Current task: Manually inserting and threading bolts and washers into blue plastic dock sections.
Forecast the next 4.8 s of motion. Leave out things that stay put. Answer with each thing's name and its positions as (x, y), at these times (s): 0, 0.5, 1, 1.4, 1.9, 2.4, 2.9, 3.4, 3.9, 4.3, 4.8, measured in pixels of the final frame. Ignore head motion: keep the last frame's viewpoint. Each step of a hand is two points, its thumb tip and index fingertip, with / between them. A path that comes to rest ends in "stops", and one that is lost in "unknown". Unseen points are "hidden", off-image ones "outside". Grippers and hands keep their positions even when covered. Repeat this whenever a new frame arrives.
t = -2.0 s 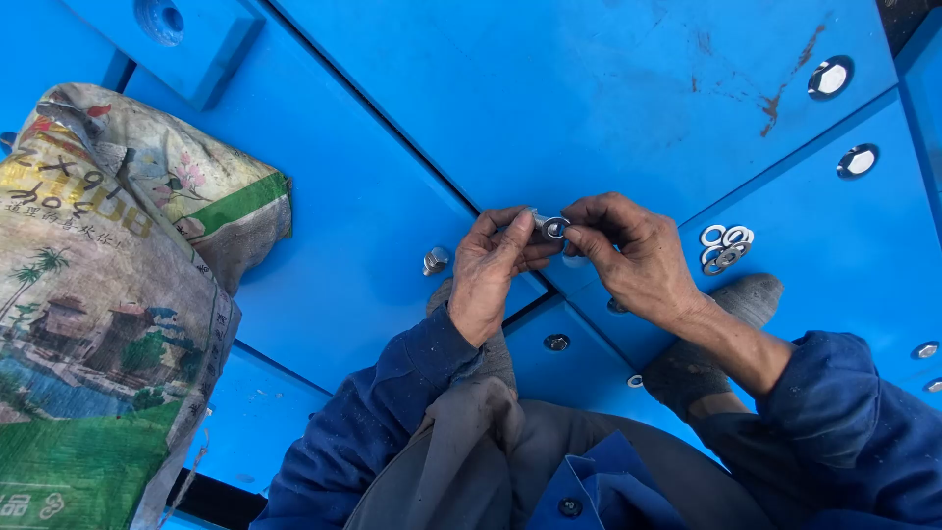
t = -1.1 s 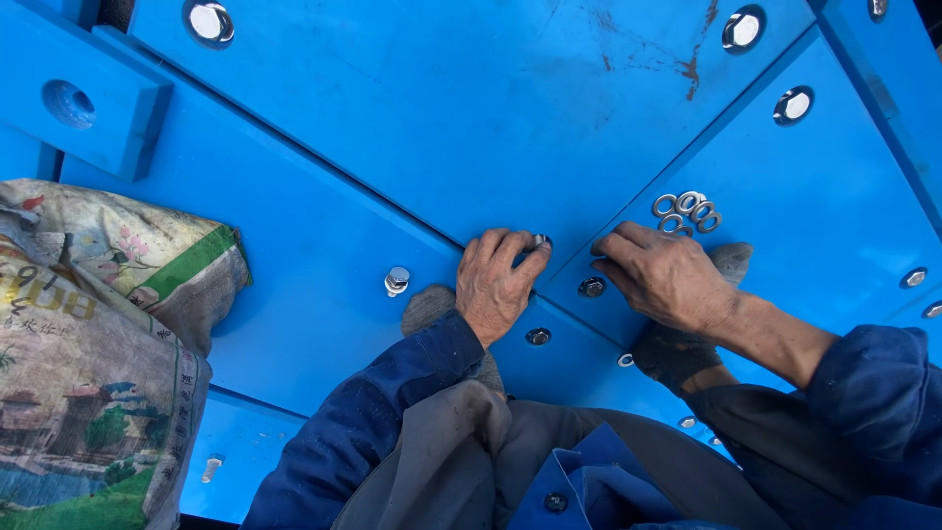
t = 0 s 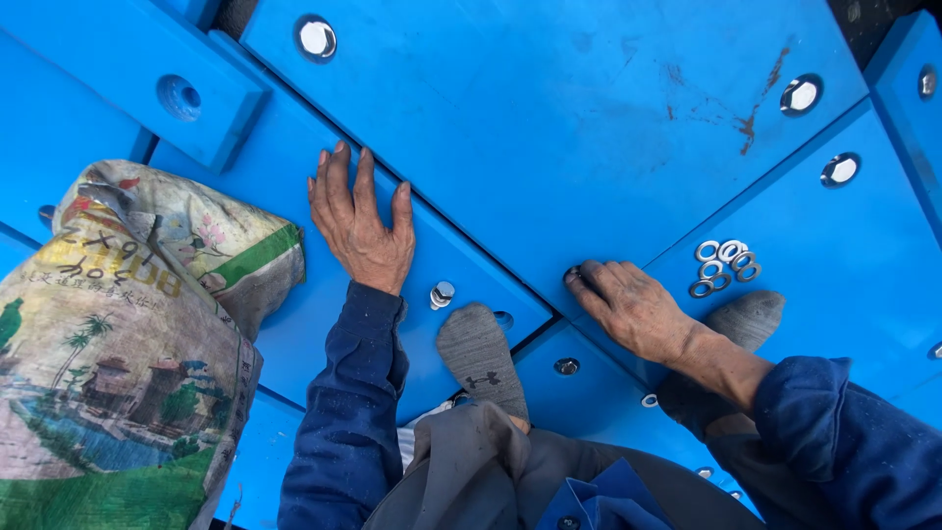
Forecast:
steel hex bolt: (442, 294) (442, 294) (442, 294) (442, 294) (442, 294) (442, 294) (442, 294) (442, 294) (442, 294) (435, 259) (380, 264)
left hand: (407, 184)/(371, 153) (411, 194)/(376, 161) (412, 190)/(378, 159) (411, 188)/(377, 158) (410, 187)/(376, 158) (409, 187)/(375, 157) (408, 188)/(374, 159) (408, 188)/(374, 159) (469, 312)/(442, 270) (454, 274)/(442, 249) (404, 269)/(381, 250)
right hand: (599, 306)/(571, 278) (588, 300)/(583, 277) (582, 298)/(600, 287) (600, 298)/(584, 282) (582, 295)/(597, 283) (580, 297)/(597, 286) (595, 296)/(581, 280) (603, 296)/(575, 280) (590, 290)/(585, 280) (594, 264)/(594, 238) (824, 144)/(837, 127)

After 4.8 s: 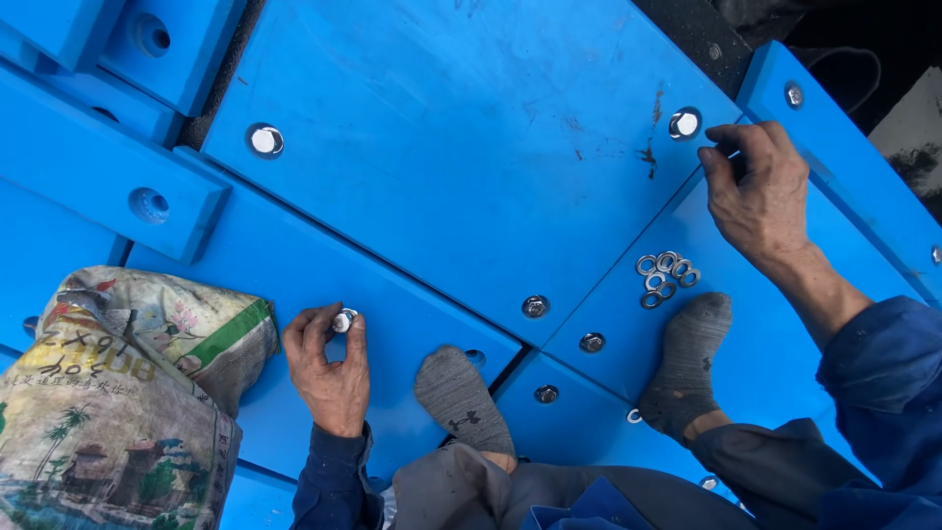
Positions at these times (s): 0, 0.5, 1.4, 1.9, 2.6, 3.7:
steel hex bolt: (343, 321) (383, 287) outside outside outside outside
left hand: (361, 321)/(338, 307) (395, 303)/(356, 265) (381, 12)/outside (375, 8)/outside stops
right hand: (697, 157)/(704, 142) (379, 309)/(370, 279) outside outside outside outside

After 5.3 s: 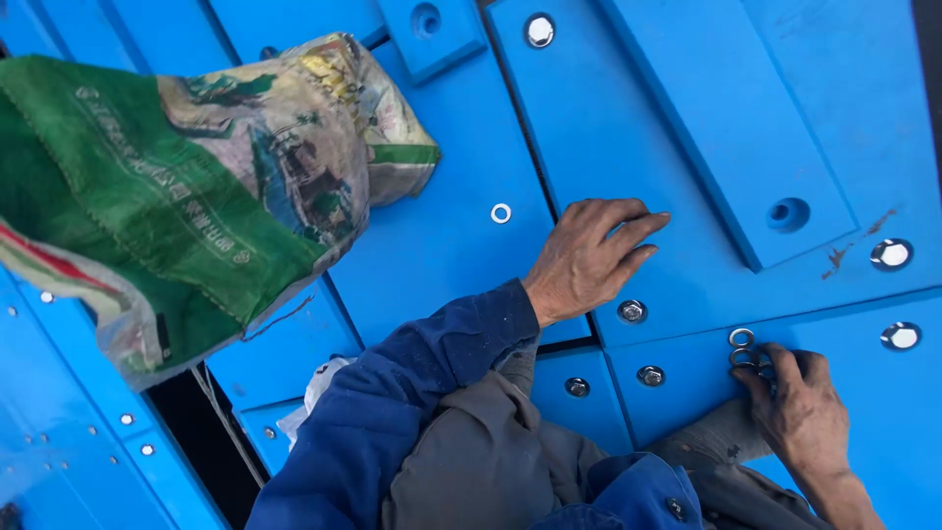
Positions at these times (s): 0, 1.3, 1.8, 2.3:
narrow blue plastic plank with two holes: (724, 118) (724, 118) (724, 118) (658, 131)
white woven sack: (313, 397) (346, 448) (372, 426) (334, 456)
steel hex bolt: hidden hidden (312, 442) (401, 253)
left hand: (648, 256)/(661, 221) (359, 452)/(346, 438) (322, 436)/(309, 434) (407, 285)/(397, 276)

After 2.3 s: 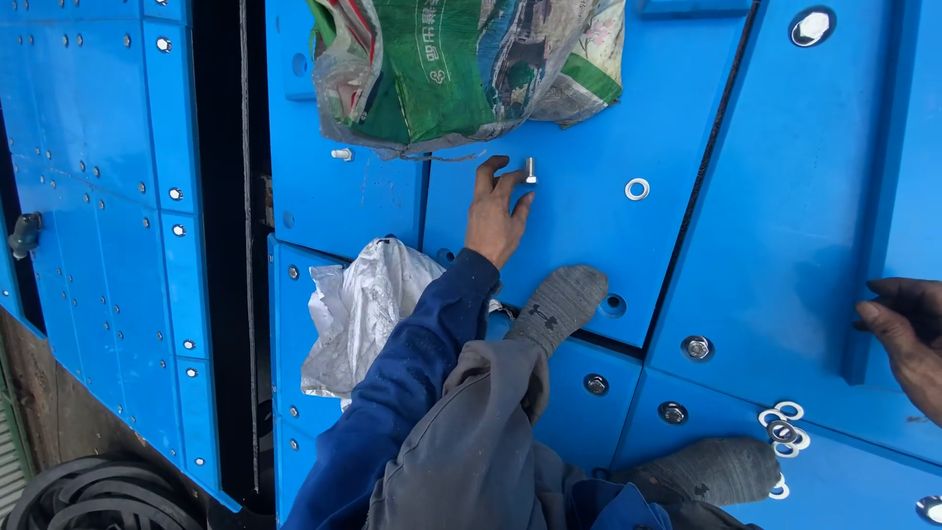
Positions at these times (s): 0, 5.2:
left hand: (517, 205)/(512, 191) (346, 319)/(333, 295)

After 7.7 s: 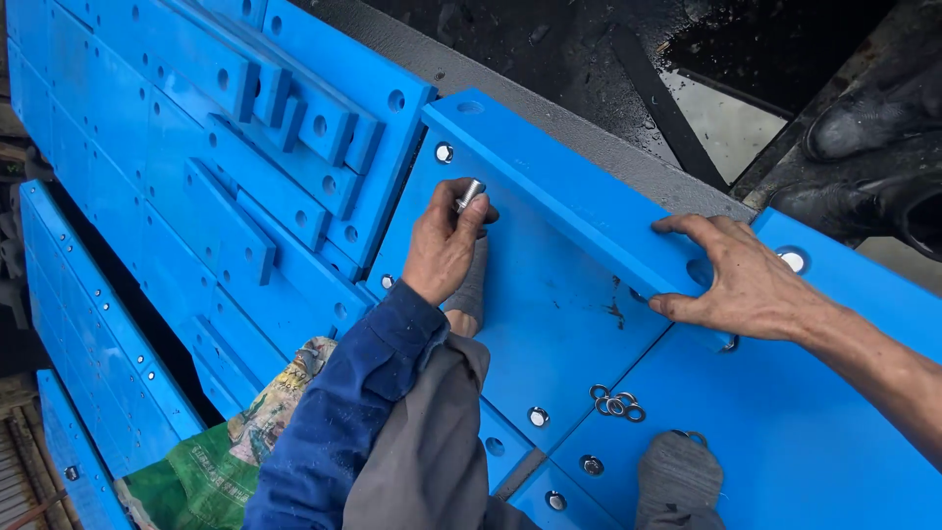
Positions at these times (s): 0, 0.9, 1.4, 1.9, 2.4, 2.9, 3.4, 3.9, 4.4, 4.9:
narrow blue plastic plank with two holes: (574, 194) (590, 129) (598, 135) (602, 135) (602, 138) (603, 132) (608, 131) stops
steel hex bolt: (469, 194) (593, 81) (601, 88) (601, 89) (605, 88) (607, 89) (611, 88) (622, 93) (805, 188) (745, 167)
flat steel washer: hidden hidden hidden (635, 413) (747, 221) (718, 194) stops
left hand: (482, 200)/(480, 190) (594, 87)/(593, 77) (604, 96)/(605, 86) (602, 95)/(603, 83) (605, 94)/(606, 82) (606, 97)/(609, 84) (611, 97)/(617, 84) (609, 105)/(622, 87) (586, 172)/(633, 96) (584, 169)/(632, 99)
right hand: (654, 310)/(663, 228) (653, 212)/(667, 137) (654, 374)/(680, 369) (639, 411)/(654, 420) (751, 222)/(760, 231) (721, 190)/(725, 189) (663, 135)/(672, 134) (618, 89)/(624, 99) (802, 180)/(814, 173) (736, 178)/(749, 163)

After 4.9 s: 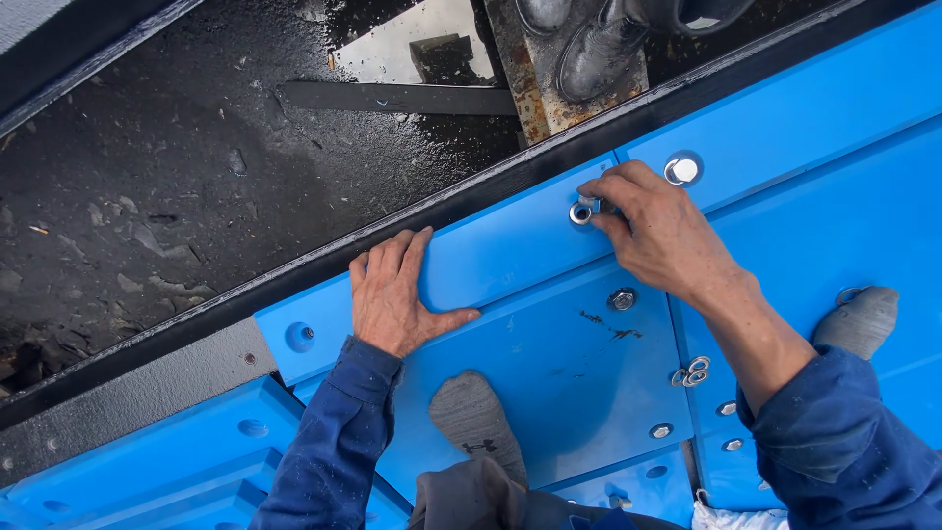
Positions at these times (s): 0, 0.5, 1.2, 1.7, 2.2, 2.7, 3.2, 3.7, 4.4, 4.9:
steel hex bolt: (587, 202) (578, 223) (583, 215) stops
right hand: (594, 219)/(584, 194) (586, 231)/(578, 221) (612, 210)/(587, 201) (620, 215)/(588, 202) (577, 227)/(604, 209) (590, 228)/(585, 209) (587, 236)/(586, 215) (577, 227)/(600, 207) (588, 231)/(591, 212) (671, 237)/(652, 165)

